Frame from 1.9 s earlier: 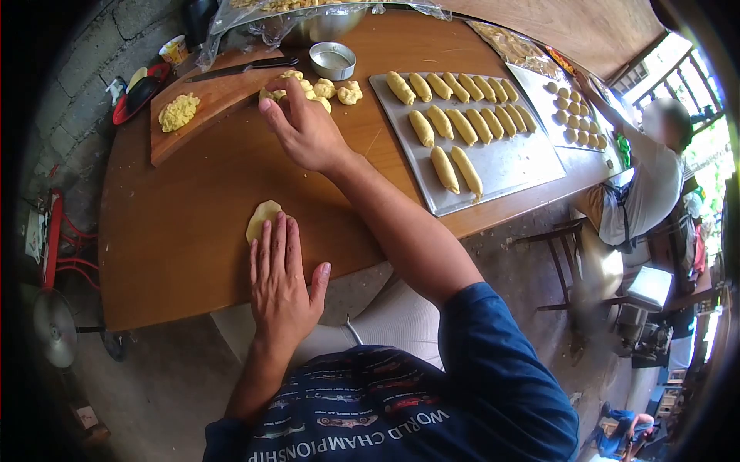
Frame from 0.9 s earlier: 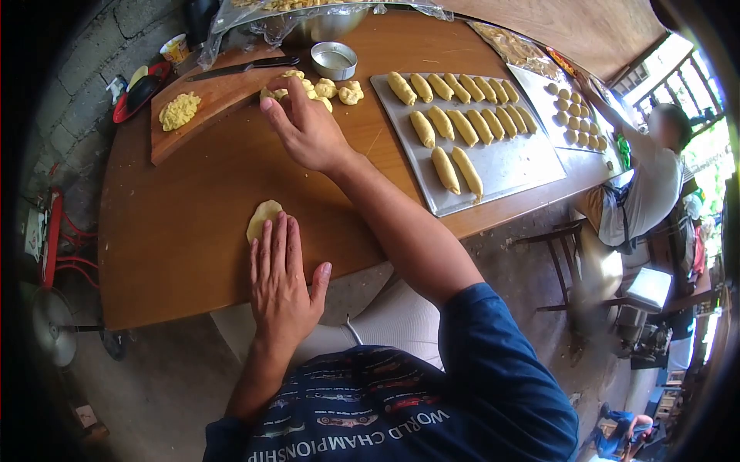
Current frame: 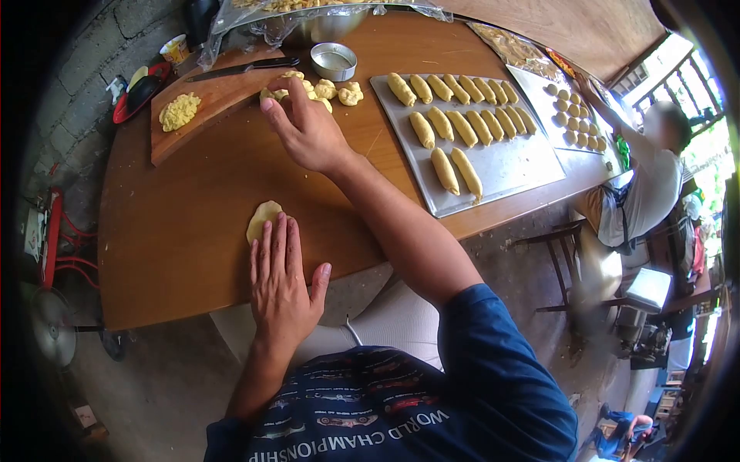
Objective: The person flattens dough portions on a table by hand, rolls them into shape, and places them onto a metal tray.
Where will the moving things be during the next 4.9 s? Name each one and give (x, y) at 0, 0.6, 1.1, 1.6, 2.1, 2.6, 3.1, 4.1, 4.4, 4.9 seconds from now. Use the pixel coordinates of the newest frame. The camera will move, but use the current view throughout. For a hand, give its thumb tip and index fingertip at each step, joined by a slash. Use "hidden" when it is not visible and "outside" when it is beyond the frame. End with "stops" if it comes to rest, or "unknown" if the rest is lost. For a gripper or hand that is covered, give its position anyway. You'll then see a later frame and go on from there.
flattened oval piece of dough: hidden hidden (289, 230) (289, 229) (289, 230) (288, 230) (287, 230) (265, 229) (273, 232) (285, 233)

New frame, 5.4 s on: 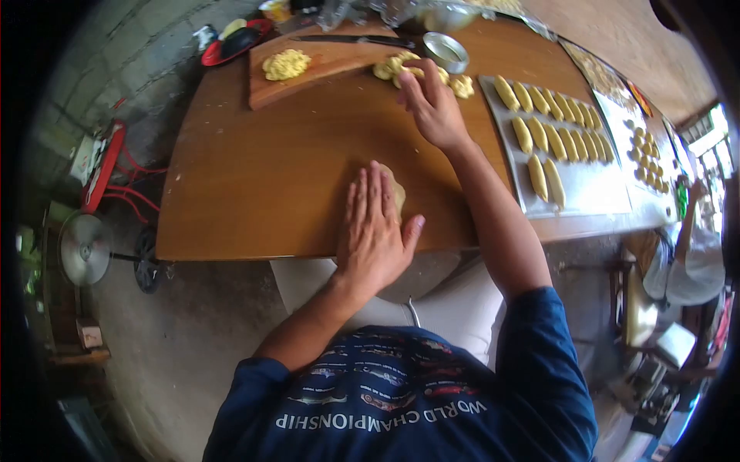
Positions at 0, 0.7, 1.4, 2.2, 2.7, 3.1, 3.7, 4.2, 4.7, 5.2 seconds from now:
flattened oval piece of dough: (391, 194) (372, 203) stops
pinch of yellow crumbly filling: hidden hidden hidden (284, 59) (286, 54) (287, 41) (293, 40) (291, 50) (290, 39) (294, 27)
left hand: (416, 216)/(381, 169) (391, 153)/(360, 177) (326, 124)/(311, 140) (327, 126)/(317, 137) (327, 126)/(320, 137) (331, 126)/(321, 135) (324, 113)/(317, 121) stops
right hand: (402, 74)/(403, 69) (337, 84)/(341, 73) (269, 72)/(279, 47) (277, 62)/(281, 52) (282, 61)/(285, 50) (282, 35)/(288, 34) (282, 33)/(292, 32) (282, 49)/(288, 41) (290, 45)/(289, 38) (289, 38)/(292, 28)

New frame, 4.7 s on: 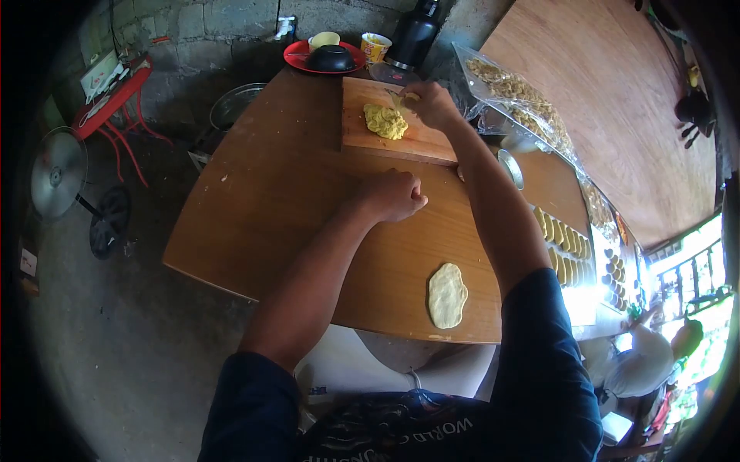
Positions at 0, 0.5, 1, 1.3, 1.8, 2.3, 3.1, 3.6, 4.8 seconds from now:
pinch of yellow crumbly filling: (404, 99) (419, 94) (472, 263) (456, 277) hidden hidden hidden hidden hidden
left hand: (423, 200)/(407, 200) (423, 200)/(409, 199) (426, 202)/(408, 201) (426, 203)/(408, 202) (430, 212)/(415, 210) (518, 281)/(513, 278) (576, 430)/(576, 388) outside/(579, 412) (458, 278)/(458, 270)
right hand: (401, 106)/(401, 97) (411, 101)/(414, 91) (460, 268)/(468, 250) (452, 280)/(454, 270) (454, 287)/(453, 281) (454, 286)/(453, 277) (447, 284)/(448, 268) (450, 284)/(451, 270) (467, 283)/(468, 275)

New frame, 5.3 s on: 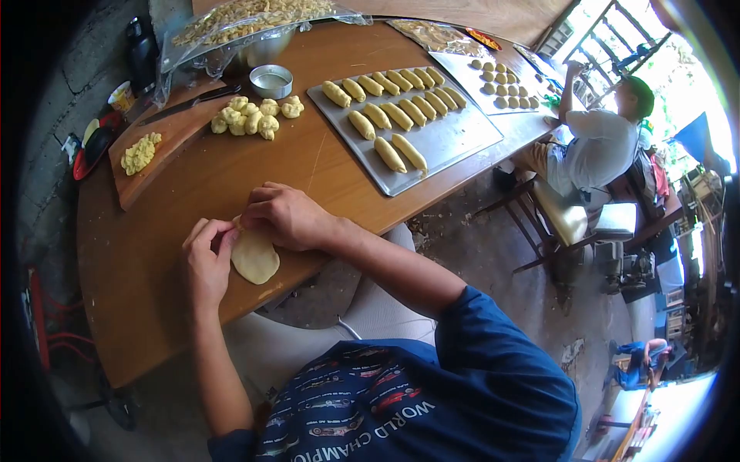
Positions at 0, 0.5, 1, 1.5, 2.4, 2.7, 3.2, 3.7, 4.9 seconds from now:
right hand: (254, 229)/(250, 224) (250, 228)/(241, 218) (251, 208)/(245, 206) (244, 229)/(237, 219) (241, 222)/(235, 216) (253, 211)/(253, 205) (327, 170)/(330, 164) (412, 111)/(422, 91) (252, 220)/(243, 212)

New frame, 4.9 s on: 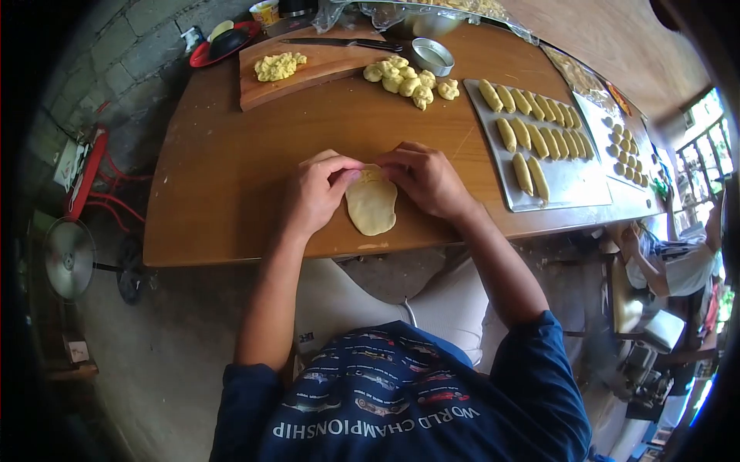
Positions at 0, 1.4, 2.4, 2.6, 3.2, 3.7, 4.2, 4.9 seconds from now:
right hand: (388, 174)/(381, 163) (392, 177)/(388, 167) (384, 183)/(379, 179) (389, 178)/(383, 171) (379, 177)/(373, 169) (378, 161)/(373, 158) (381, 162)/(379, 158) (370, 182)/(369, 177)

